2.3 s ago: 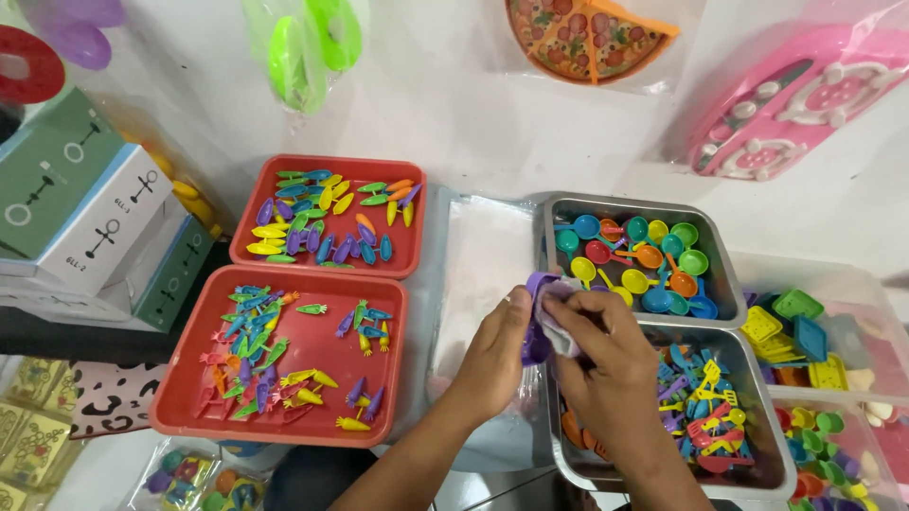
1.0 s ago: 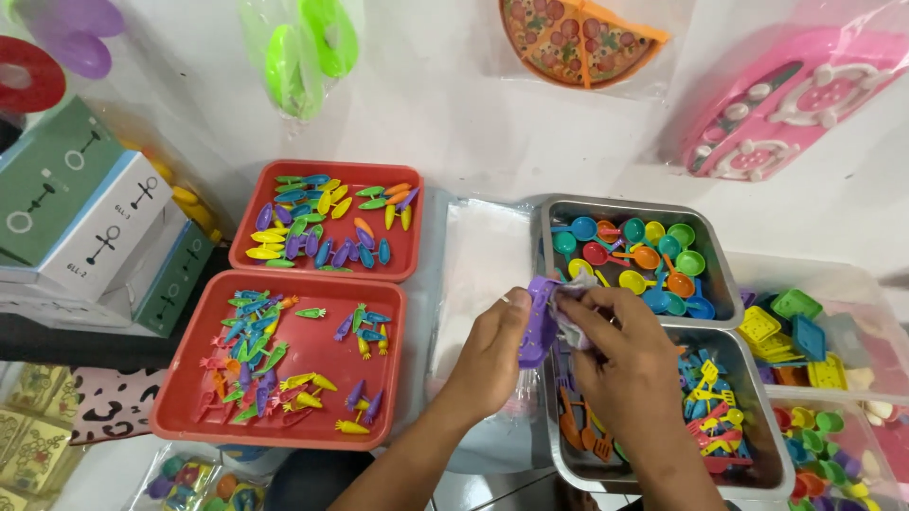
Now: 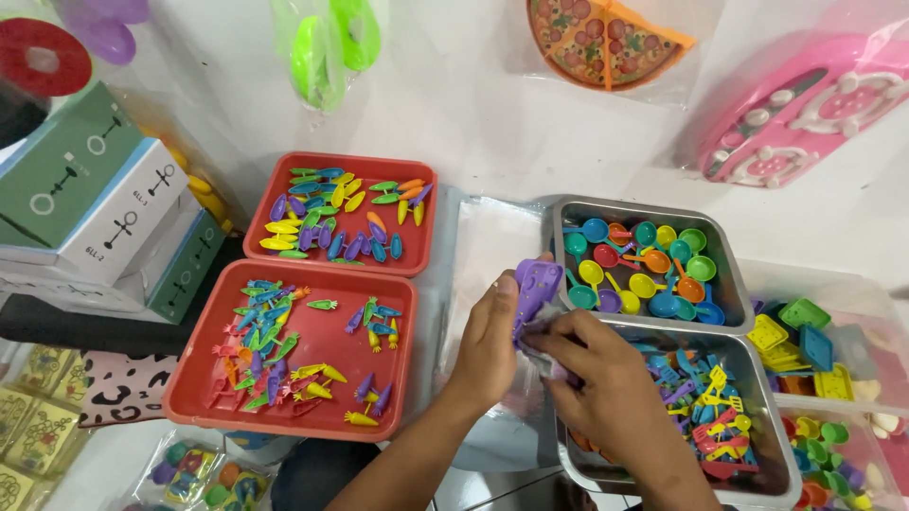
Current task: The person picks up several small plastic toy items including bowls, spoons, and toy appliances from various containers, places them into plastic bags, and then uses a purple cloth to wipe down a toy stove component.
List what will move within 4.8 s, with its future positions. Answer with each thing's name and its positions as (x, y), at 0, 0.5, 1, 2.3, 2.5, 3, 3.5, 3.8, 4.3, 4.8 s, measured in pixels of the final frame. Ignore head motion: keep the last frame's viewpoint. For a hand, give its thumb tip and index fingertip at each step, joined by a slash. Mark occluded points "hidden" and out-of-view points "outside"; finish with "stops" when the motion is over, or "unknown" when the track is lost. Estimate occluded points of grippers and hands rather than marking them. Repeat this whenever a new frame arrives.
purple toy stove: (534, 297) (530, 287) (519, 287) (545, 304) (549, 303) (538, 317) (538, 314) (540, 314) (536, 307) (535, 307)
purple cloth: (545, 341) (540, 331) (546, 342) (554, 338) (557, 334) (568, 338) (559, 335) (566, 338) (601, 349) (623, 312)
left hand: (506, 284)/(553, 269) (500, 283)/(544, 253) (488, 283)/(530, 244) (515, 293)/(565, 282) (519, 297)/(571, 283) (505, 291)/(556, 283) (510, 290)/(565, 277) (513, 289)/(566, 278) (500, 282)/(553, 260) (503, 279)/(550, 258)
right hand: (554, 382)/(527, 345) (545, 371)/(526, 326) (548, 369)/(528, 333) (568, 382)/(535, 343) (558, 370)/(537, 331) (584, 354)/(566, 309) (562, 363)/(547, 327) (569, 366)/(553, 326) (617, 336)/(607, 302) (659, 291)/(653, 273)

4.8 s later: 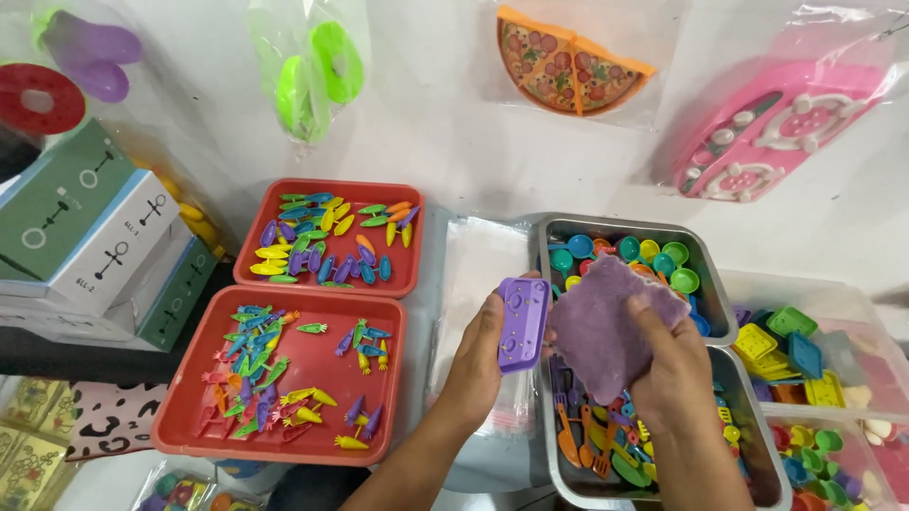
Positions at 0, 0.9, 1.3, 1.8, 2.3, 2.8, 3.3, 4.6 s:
purple toy stove: (521, 324) (531, 326) (542, 334) (541, 336) (529, 351) (533, 342) (520, 327) (516, 325)
purple cloth: (608, 326) (604, 329) (602, 340) (587, 338) (546, 352) (583, 337) (564, 341) (554, 348)
left hand: (489, 297)/(534, 276) (545, 331)/(533, 322) (560, 349)/(562, 314) (532, 319)/(552, 312) (516, 314)/(558, 291) (514, 313)/(552, 304) (493, 299)/(540, 280) (482, 303)/(531, 265)
right hand: (640, 305)/(635, 288) (617, 321)/(613, 292) (580, 338)/(593, 305) (569, 347)/(561, 304) (546, 384)/(528, 327) (595, 355)/(577, 308) (563, 366)/(553, 314) (552, 369)/(540, 330)

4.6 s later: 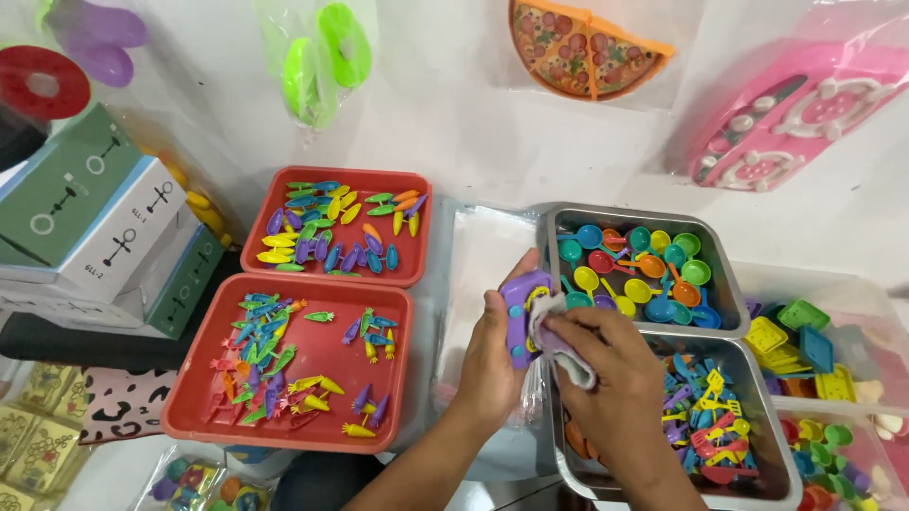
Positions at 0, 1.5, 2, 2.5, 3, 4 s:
purple toy stove: (523, 317) (542, 341) (533, 334) (525, 328) (525, 292) (519, 321)
purple cloth: (561, 341) (575, 333) (555, 357) (566, 335) (532, 360) (597, 333)
left hand: (488, 294)/(539, 256) (520, 305)/(565, 337) (529, 314)/(554, 353) (487, 294)/(533, 313) (492, 289)/(541, 263) (515, 304)/(516, 260)
right hand: (559, 361)/(548, 323) (570, 358)/(567, 309) (542, 366)/(539, 342) (578, 365)/(552, 311) (520, 384)/(511, 345) (630, 311)/(622, 292)

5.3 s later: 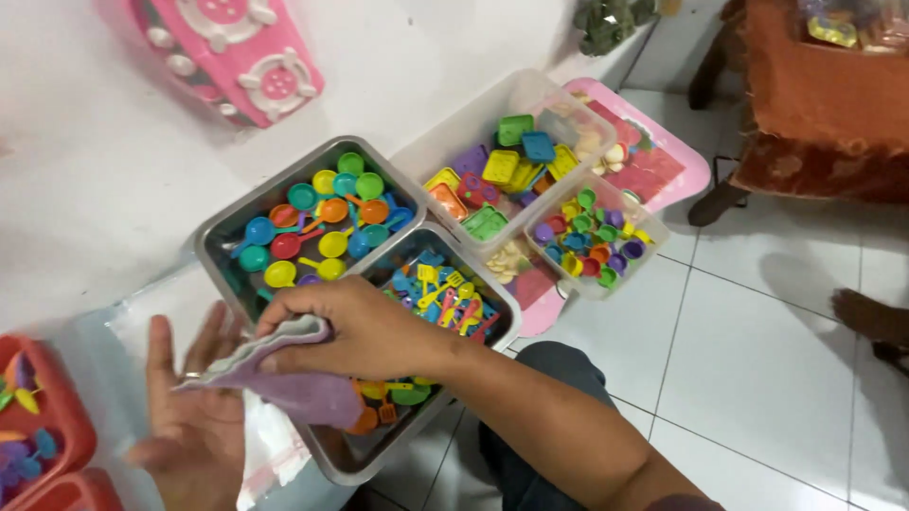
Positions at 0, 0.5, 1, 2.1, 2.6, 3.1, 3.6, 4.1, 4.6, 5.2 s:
purple cloth: (284, 376) (208, 395) (155, 408) (93, 434) (159, 463) (137, 439) (104, 442) (142, 444) (89, 487) (104, 489)
small green toy cup: hidden hidden hidden (119, 424) (175, 416) (232, 352) (177, 401) (170, 417) (151, 432) (162, 419)
right hand: (278, 369)/(265, 345) (519, 192)/(524, 184) (576, 215)/(585, 213) (155, 438)/(108, 407) (196, 441)/(157, 394) (239, 371)/(222, 339) (207, 429)/(157, 381) (203, 445)/(155, 396) (172, 447)/(149, 403) (198, 432)/(144, 414)

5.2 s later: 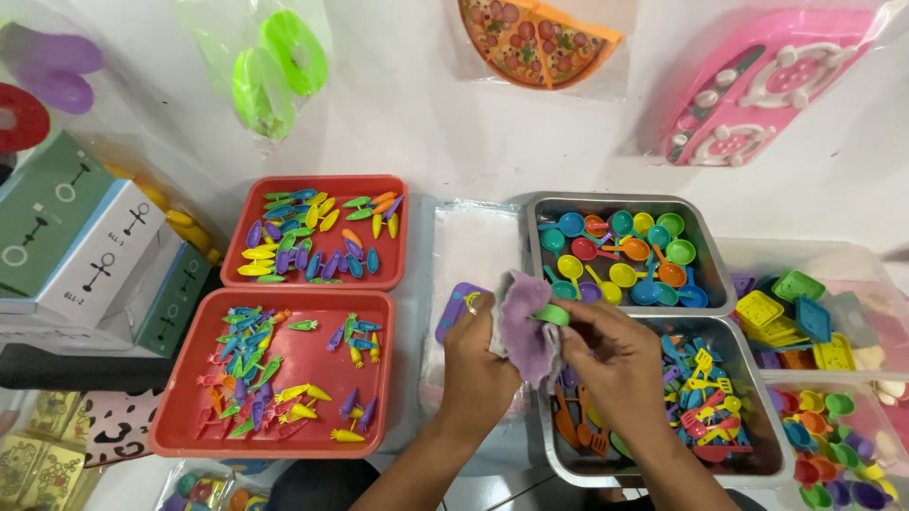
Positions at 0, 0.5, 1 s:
small green toy cup: (552, 315) (557, 324) (562, 334)
right hand: (561, 342)/(551, 303) (548, 341)/(547, 318) (555, 360)/(566, 317)

